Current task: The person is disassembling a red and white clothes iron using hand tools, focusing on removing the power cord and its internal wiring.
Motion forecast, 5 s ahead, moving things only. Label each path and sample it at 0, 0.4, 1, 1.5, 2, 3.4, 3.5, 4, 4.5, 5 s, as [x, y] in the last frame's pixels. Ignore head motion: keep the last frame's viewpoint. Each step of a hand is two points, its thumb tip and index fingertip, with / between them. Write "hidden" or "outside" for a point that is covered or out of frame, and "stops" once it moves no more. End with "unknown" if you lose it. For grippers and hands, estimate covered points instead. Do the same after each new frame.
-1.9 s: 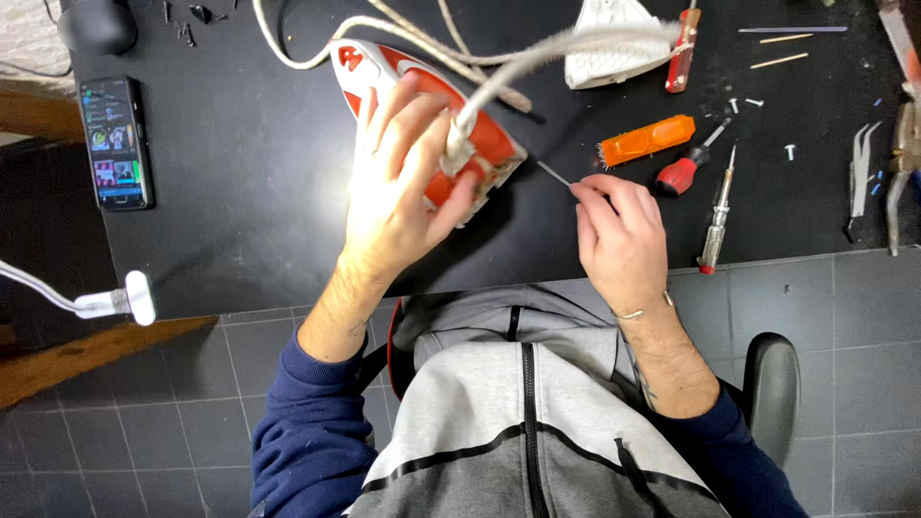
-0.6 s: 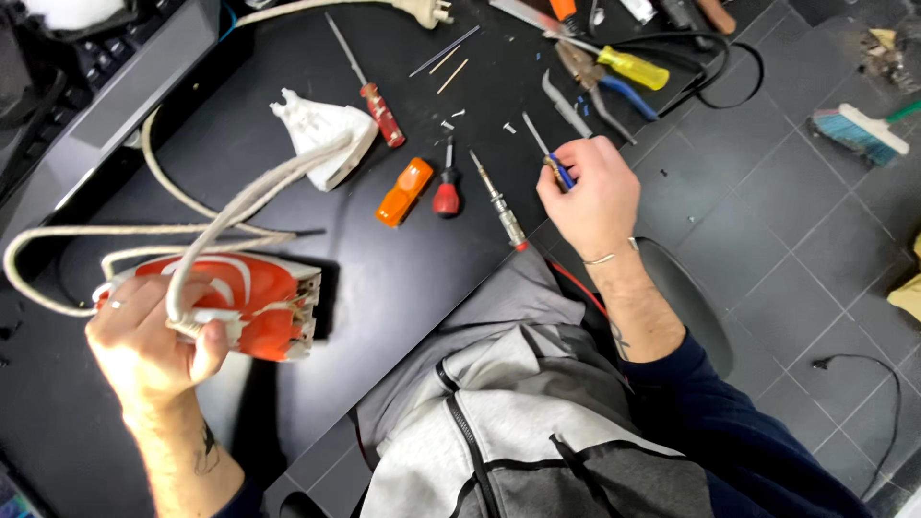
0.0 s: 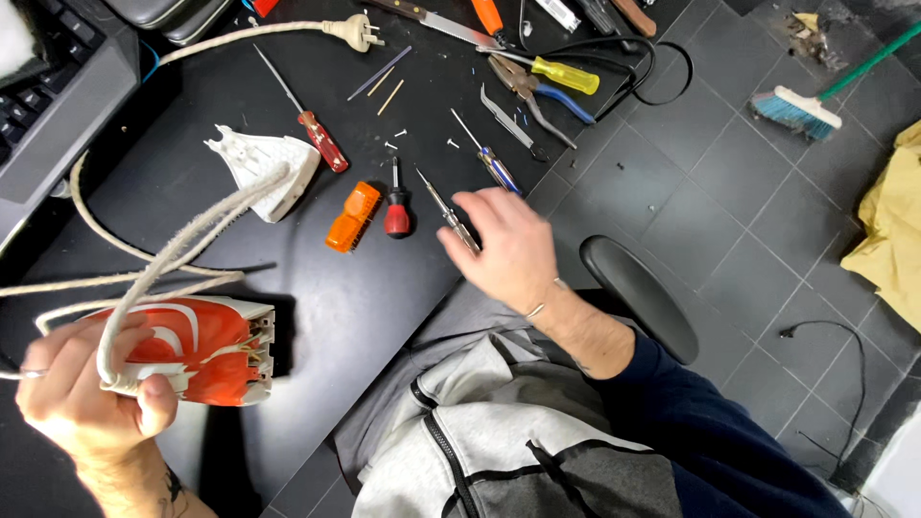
red and white clothes iron: [173, 348] [156, 350] [125, 344] [36, 373] [17, 378] outside outside outside outside outside
clear tester screwdriver with red cap: [448, 214] [438, 205] [356, 272] [125, 361] [103, 326] [71, 357] [49, 386] [15, 400] [14, 399] [52, 393]
left hand: [149, 377]/[152, 334] [126, 375]/[155, 353] [56, 328]/[68, 353] outside outside outside outside outside outside outside
right hand: [450, 222]/[461, 195] [447, 220]/[446, 199] [371, 275]/[348, 262] [144, 364]/[127, 350] [90, 375]/[77, 317] [68, 370]/[28, 328] [58, 394]/[29, 365] [103, 403]/[2, 392] [111, 405]/[6, 393] [98, 403]/[41, 378]

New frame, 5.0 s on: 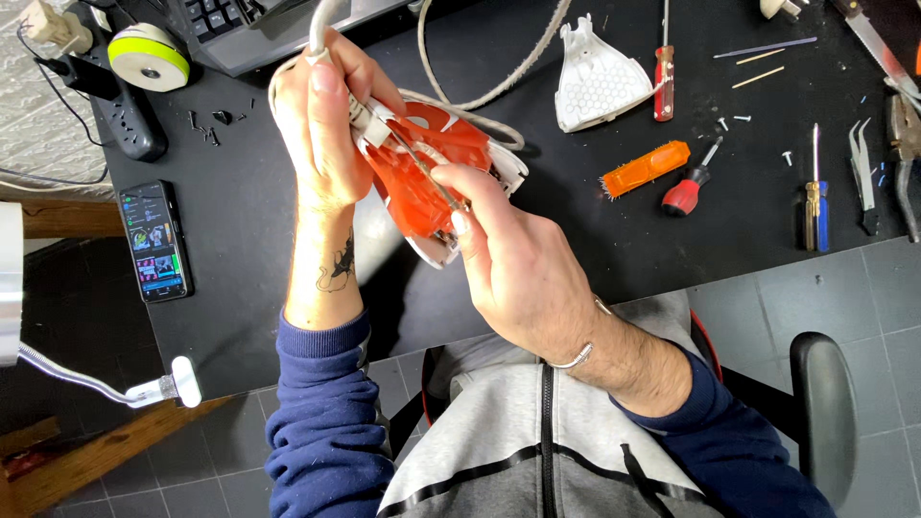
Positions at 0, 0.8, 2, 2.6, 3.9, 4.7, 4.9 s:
red and white clothes iron: [420, 163] [453, 169] [433, 181] [432, 185] [436, 184] [453, 166] [452, 164]
clear tester screwdriver with red cap: [443, 191] [494, 195] [499, 219] [494, 228] [494, 241] [485, 214] [480, 215]
left hand: [323, 63]/[364, 109] [396, 95]/[426, 122] [450, 218]/[455, 205] [464, 236]/[462, 238] [452, 248]/[452, 233] [456, 203]/[456, 195] [449, 208]/[448, 198]
right hand: [462, 220]/[442, 174] [490, 220]/[480, 178] [518, 220]/[498, 208] [522, 227]/[496, 218] [464, 244]/[469, 220] [520, 243]/[500, 215] [515, 240]/[493, 216]

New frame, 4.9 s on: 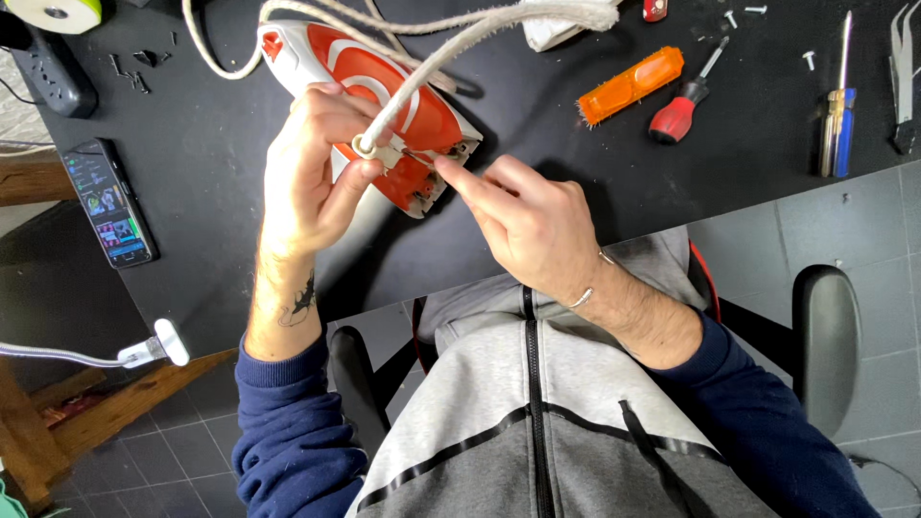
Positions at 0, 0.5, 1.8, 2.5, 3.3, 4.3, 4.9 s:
red and white clothes iron: [374, 104] [375, 106] [396, 104] [398, 99] [392, 100] [394, 104] [387, 109]
clear tester screwdriver with red cap: [429, 161] [428, 155] [457, 115] [474, 112] [469, 130] [449, 169] [429, 173]
left hand: [375, 160]/[378, 146] [383, 148]/[379, 129] [406, 141]/[397, 123] [403, 145]/[393, 126] [395, 156]/[390, 130] [395, 145]/[387, 125] [399, 135]/[393, 111]
right hand: [474, 187]/[443, 162] [486, 172]/[439, 155] [476, 108]/[440, 107] [477, 123]/[466, 117] [459, 138]/[470, 127] [477, 188]/[456, 162] [457, 215]/[435, 162]

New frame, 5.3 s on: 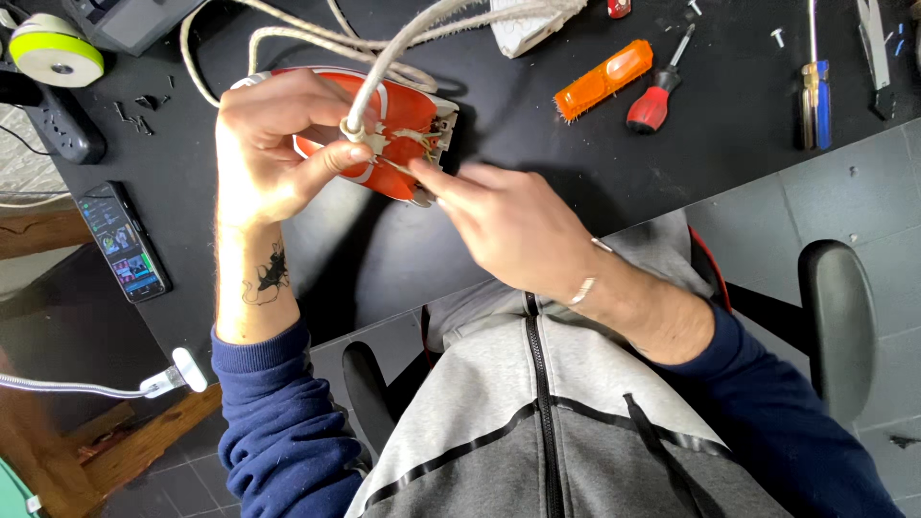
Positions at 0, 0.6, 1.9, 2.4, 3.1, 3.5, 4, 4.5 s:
red and white clothes iron: [357, 127] [378, 122] [376, 120] [338, 128] [340, 128] [337, 133] [348, 121] [353, 120]
clear tester screwdriver with red cap: [409, 171] [432, 177] [419, 163] [391, 176] [401, 206] [393, 211] [402, 204] [405, 201]
left hand: [374, 149]/[367, 130] [386, 150]/[377, 131] [381, 137]/[372, 113] [368, 149]/[352, 131] [368, 147]/[346, 140] [359, 148]/[344, 141] [376, 148]/[359, 139] [372, 147]/[353, 131]
right hand: [441, 203]/[408, 163] [471, 203]/[437, 173] [451, 193]/[420, 160] [433, 200]/[400, 177] [406, 224]/[402, 208] [397, 222]/[398, 207] [399, 212]/[402, 197] [401, 211]/[402, 194]

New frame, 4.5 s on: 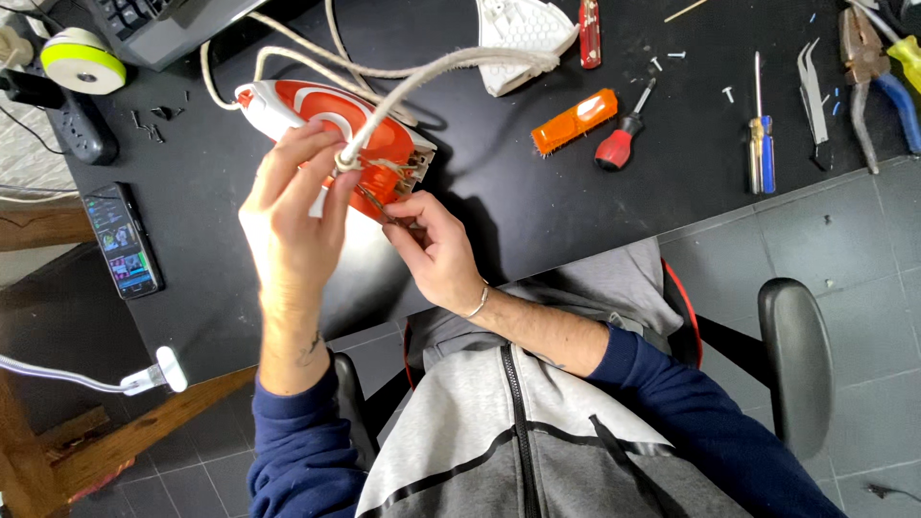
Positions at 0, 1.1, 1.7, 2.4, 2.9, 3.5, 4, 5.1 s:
red and white clothes iron: [345, 140] [335, 139] [337, 139] [338, 143] [332, 142] [334, 141] [337, 142] [319, 133]
left hand: [361, 164]/[345, 149] [353, 161]/[342, 153] [363, 184]/[342, 152] [345, 164]/[345, 149] [365, 174]/[328, 148] [338, 162]/[339, 153] [344, 161]/[339, 154] [392, 228]/[319, 149]
right hand: [388, 225]/[389, 210] [380, 223]/[383, 208] [399, 232]/[387, 220] [384, 231]/[386, 220] [396, 239]/[398, 221] [411, 229]/[394, 210] [407, 218]/[382, 202] [378, 226]/[375, 197]

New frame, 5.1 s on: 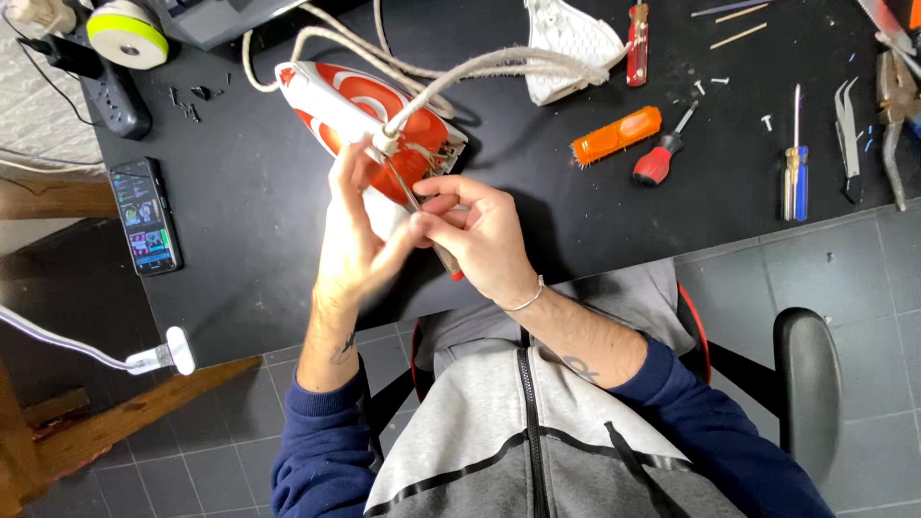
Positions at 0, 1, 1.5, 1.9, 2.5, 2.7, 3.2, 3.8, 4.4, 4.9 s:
red and white clothes iron: [371, 124] [377, 118] [374, 118] [366, 127] [361, 128] [357, 128] [348, 122] [360, 114] [366, 115] [356, 119]
clear tester screwdriver with red cap: [427, 227] [439, 240] [422, 241] [416, 254] [412, 251] [410, 250] [410, 240] [412, 233] [401, 242] [399, 244]
long red-handled screwdriver: [638, 36] [638, 36] [648, 27] [577, 77] [425, 185] [420, 175] [412, 151] [448, 157] [441, 157] [421, 162]
left hand: [431, 223]/[369, 140] [481, 286]/[429, 173] [461, 294]/[422, 200] [448, 308]/[415, 214] [452, 307]/[359, 177] [451, 308]/[347, 175] [458, 288]/[370, 164] [454, 284]/[407, 167] [433, 306]/[377, 156] [428, 309]/[352, 145]
right hand: [416, 221]/[415, 192] [420, 216]/[424, 199] outside/[669, 16] outside [480, 222]/[452, 187] [475, 213]/[451, 179] [461, 181]/[444, 162] [484, 192]/[463, 163] [474, 198]/[448, 161] [472, 192]/[442, 154]

